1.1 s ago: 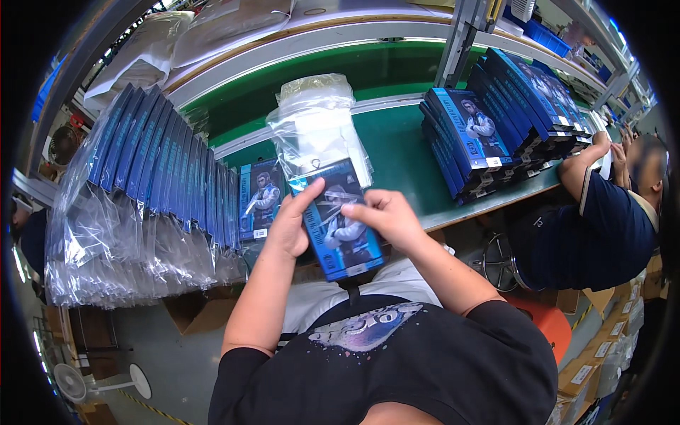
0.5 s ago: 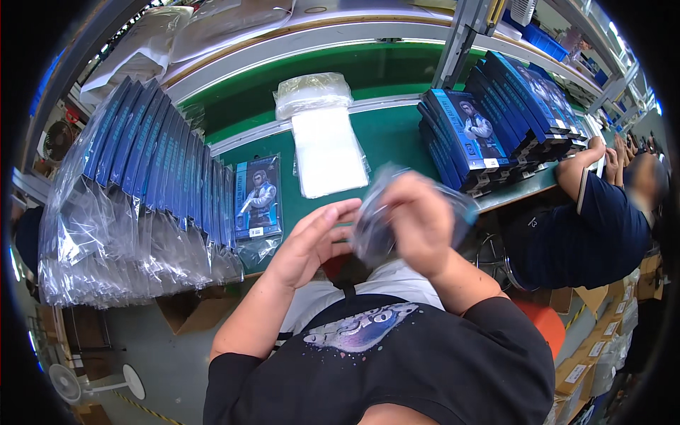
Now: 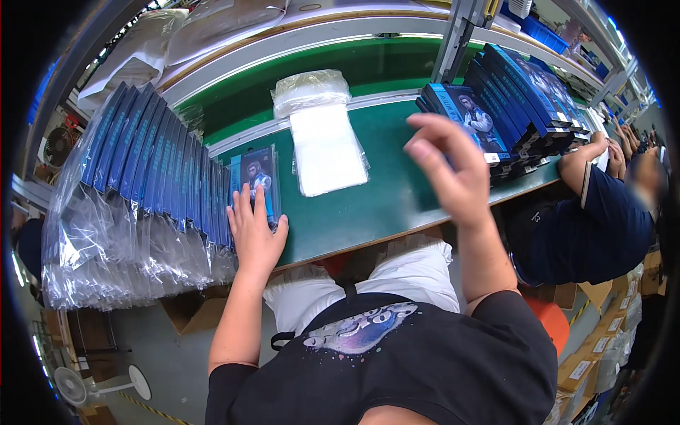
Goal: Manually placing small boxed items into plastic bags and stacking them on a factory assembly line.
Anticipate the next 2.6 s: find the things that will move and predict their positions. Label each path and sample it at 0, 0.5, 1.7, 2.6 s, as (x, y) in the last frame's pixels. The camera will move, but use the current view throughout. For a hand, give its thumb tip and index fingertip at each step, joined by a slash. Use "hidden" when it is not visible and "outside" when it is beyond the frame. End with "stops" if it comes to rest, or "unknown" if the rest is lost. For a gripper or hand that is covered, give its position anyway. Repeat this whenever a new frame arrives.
blue box with character artwork: (472, 121) (449, 118) (358, 222) (375, 288)
clear plastic bag: (327, 149) (327, 149) (332, 147) (458, 335)
left hand: (275, 217)/(257, 187) (313, 188)/(321, 180) (305, 186)/(309, 178) (330, 243)/(337, 231)
right hand: (418, 147)/(416, 118) (430, 135)/(446, 97) (359, 198)/(358, 175) (401, 315)/(384, 260)

